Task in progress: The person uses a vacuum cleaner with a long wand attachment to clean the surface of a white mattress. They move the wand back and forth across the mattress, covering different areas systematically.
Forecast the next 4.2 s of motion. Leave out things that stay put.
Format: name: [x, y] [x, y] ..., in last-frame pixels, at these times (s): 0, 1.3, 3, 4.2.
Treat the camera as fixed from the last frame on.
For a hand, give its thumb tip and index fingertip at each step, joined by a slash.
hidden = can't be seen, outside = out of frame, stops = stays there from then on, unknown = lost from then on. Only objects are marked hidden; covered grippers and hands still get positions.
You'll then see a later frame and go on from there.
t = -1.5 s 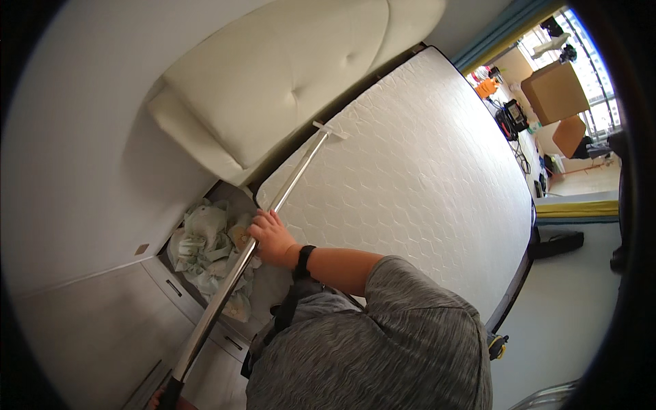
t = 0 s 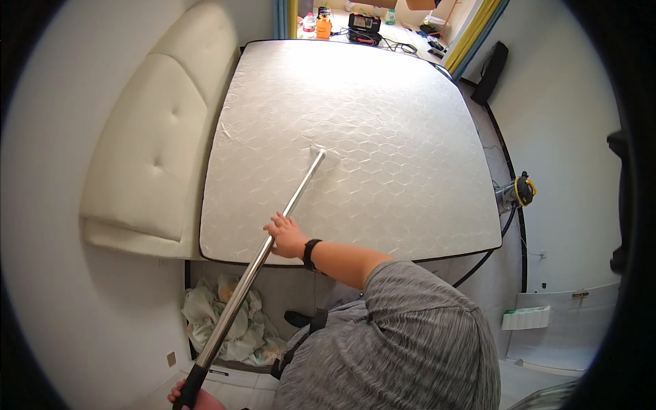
metal vacuum wand with nozzle and black handle: [263, 254] [295, 195] [208, 223] [187, 288]
left hand: [186, 409]/[176, 398] [191, 366]/[182, 354] [224, 363]/[212, 357] outside
right hand: [274, 249]/[268, 228] [299, 191]/[298, 186] [217, 190]/[210, 182] [196, 281]/[191, 273]

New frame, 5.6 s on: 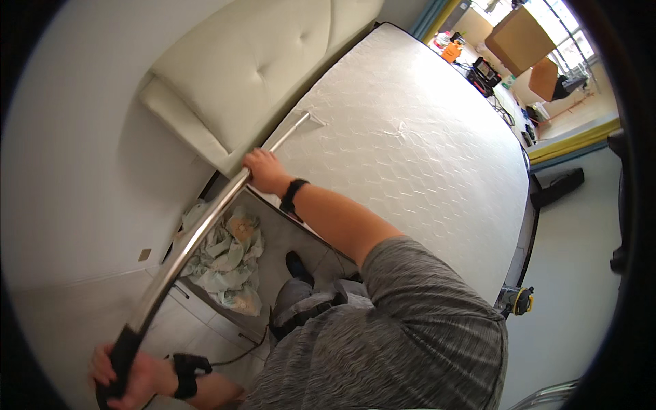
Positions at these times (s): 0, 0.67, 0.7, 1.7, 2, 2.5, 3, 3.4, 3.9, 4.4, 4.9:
metal vacuum wand with nozzle and black handle: [228, 197] [367, 157] [375, 157] [448, 200] [433, 211] [512, 255] [497, 244] [515, 254] [545, 285] [545, 300] [519, 303]
left hand: [113, 399]/[104, 382] [155, 209]/[167, 201] [167, 201]/[181, 193] [335, 162]/[340, 162] [279, 220]/[282, 210] [501, 274]/[504, 269] [493, 271]/[494, 262] [523, 279]/[520, 273] [565, 338]/[566, 329] [549, 367]/[549, 362] [527, 397]/[522, 397]
right hand: [248, 178]/[246, 168] [369, 151]/[371, 144] [378, 151]/[380, 145] [437, 201]/[444, 193] [437, 218]/[440, 204] [501, 248]/[508, 240] [456, 338]/[459, 331] [457, 372]/[456, 371] [498, 329]/[501, 318] [526, 288]/[533, 273] [520, 299]/[519, 296]

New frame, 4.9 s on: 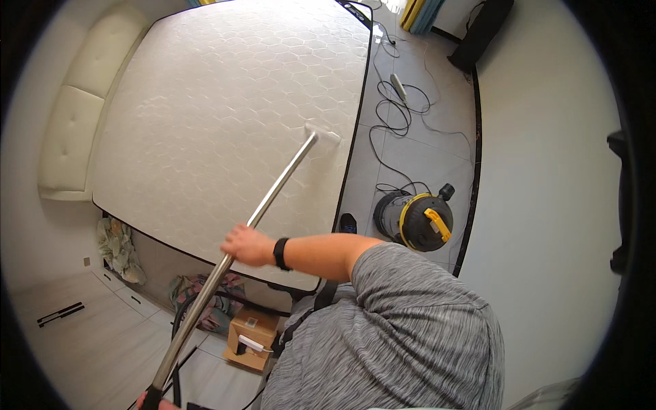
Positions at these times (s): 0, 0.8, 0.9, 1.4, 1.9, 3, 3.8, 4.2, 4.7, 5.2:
metal vacuum wand with nozzle and black handle: [224, 264] [280, 303] [281, 307] [282, 332] [334, 271] [326, 135] [379, 157] [260, 65] [342, 86] [246, 117]
left hand: [135, 401]/[137, 397] outside outside outside outside [457, 357]/[447, 347] [595, 330]/[584, 340] [434, 104]/[421, 124] unknown
right hand: [236, 256]/[231, 250] [296, 264]/[287, 251] [298, 267]/[288, 254] [309, 259]/[294, 245] [329, 225]/[323, 222] [303, 121]/[296, 118] [370, 166]/[361, 164] [243, 85]/[231, 85] [331, 115]/[317, 115] [320, 61]/[310, 50]

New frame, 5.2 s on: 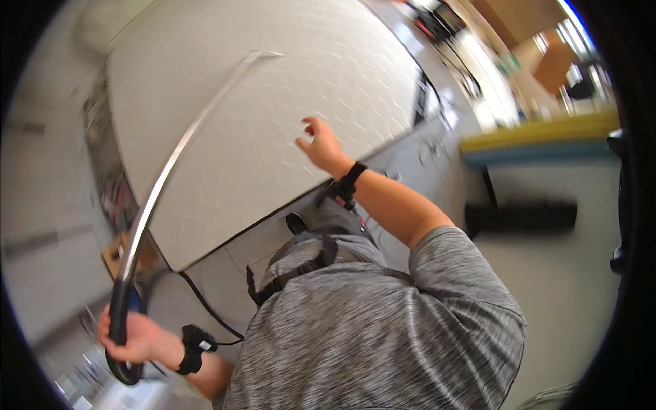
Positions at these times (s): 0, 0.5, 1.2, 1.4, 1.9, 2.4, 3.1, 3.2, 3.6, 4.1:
metal vacuum wand with nozzle and black handle: [168, 169] [178, 97] [197, 61] [194, 58] [201, 64] [236, 57] [345, 52] [336, 60] [305, 147] [399, 284]
right hand: [300, 141]/[306, 121] [368, 271]/[366, 276] [350, 316]/[349, 314] [375, 293]/[373, 298] [418, 244]/[418, 251] [435, 230]/[436, 231] [427, 138]/[419, 117] [411, 123]/[399, 96] [298, 118]/[278, 103] [400, 281]/[389, 282]

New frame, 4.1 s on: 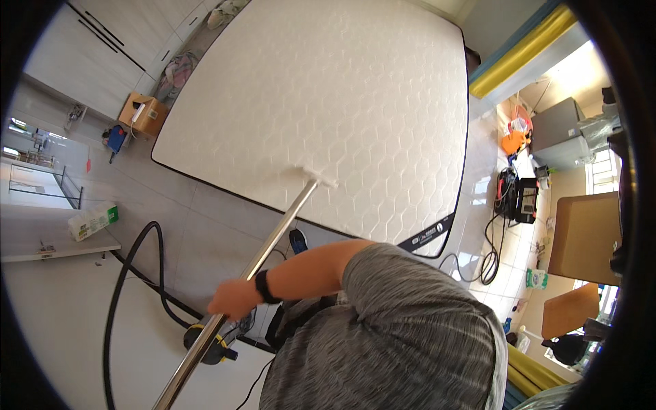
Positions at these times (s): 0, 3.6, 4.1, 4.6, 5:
metal vacuum wand with nozzle and black handle: [222, 315] [222, 351] [261, 285] [310, 182] [383, 122]
right hand: [230, 317]/[225, 308] [238, 342]/[237, 337] [285, 233]/[286, 224] [388, 276]/[385, 244] [468, 264]/[474, 246]

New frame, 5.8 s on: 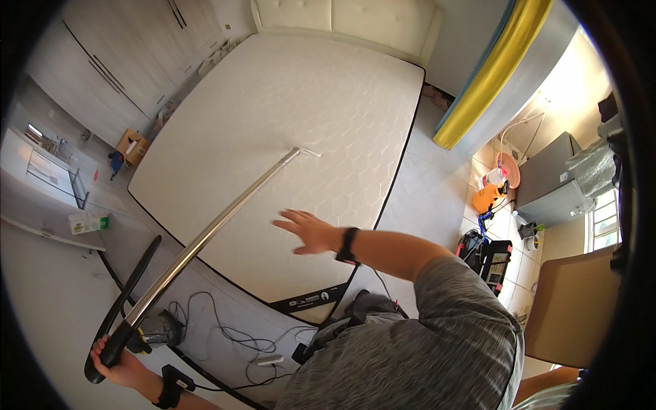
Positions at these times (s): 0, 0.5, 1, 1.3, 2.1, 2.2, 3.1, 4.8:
metal vacuum wand with nozzle and black handle: [217, 224] [253, 175] [271, 177] [251, 197] [308, 124] [305, 150] [332, 58] [384, 59]
left hand: [92, 352]/[97, 352] [140, 309]/[144, 295] [201, 312]/[204, 293] [147, 385]/[156, 375] [313, 193]/[308, 196] [324, 233]/[329, 252] [319, 86]/[319, 83] [428, 62]/[427, 71]
right hand: [296, 252]/[274, 221] [262, 168]/[265, 162] [282, 173]/[275, 165] [260, 190]/[256, 184] [304, 122]/[297, 120] [303, 154]/[293, 152] [329, 61]/[327, 61] [382, 60]/[380, 58]

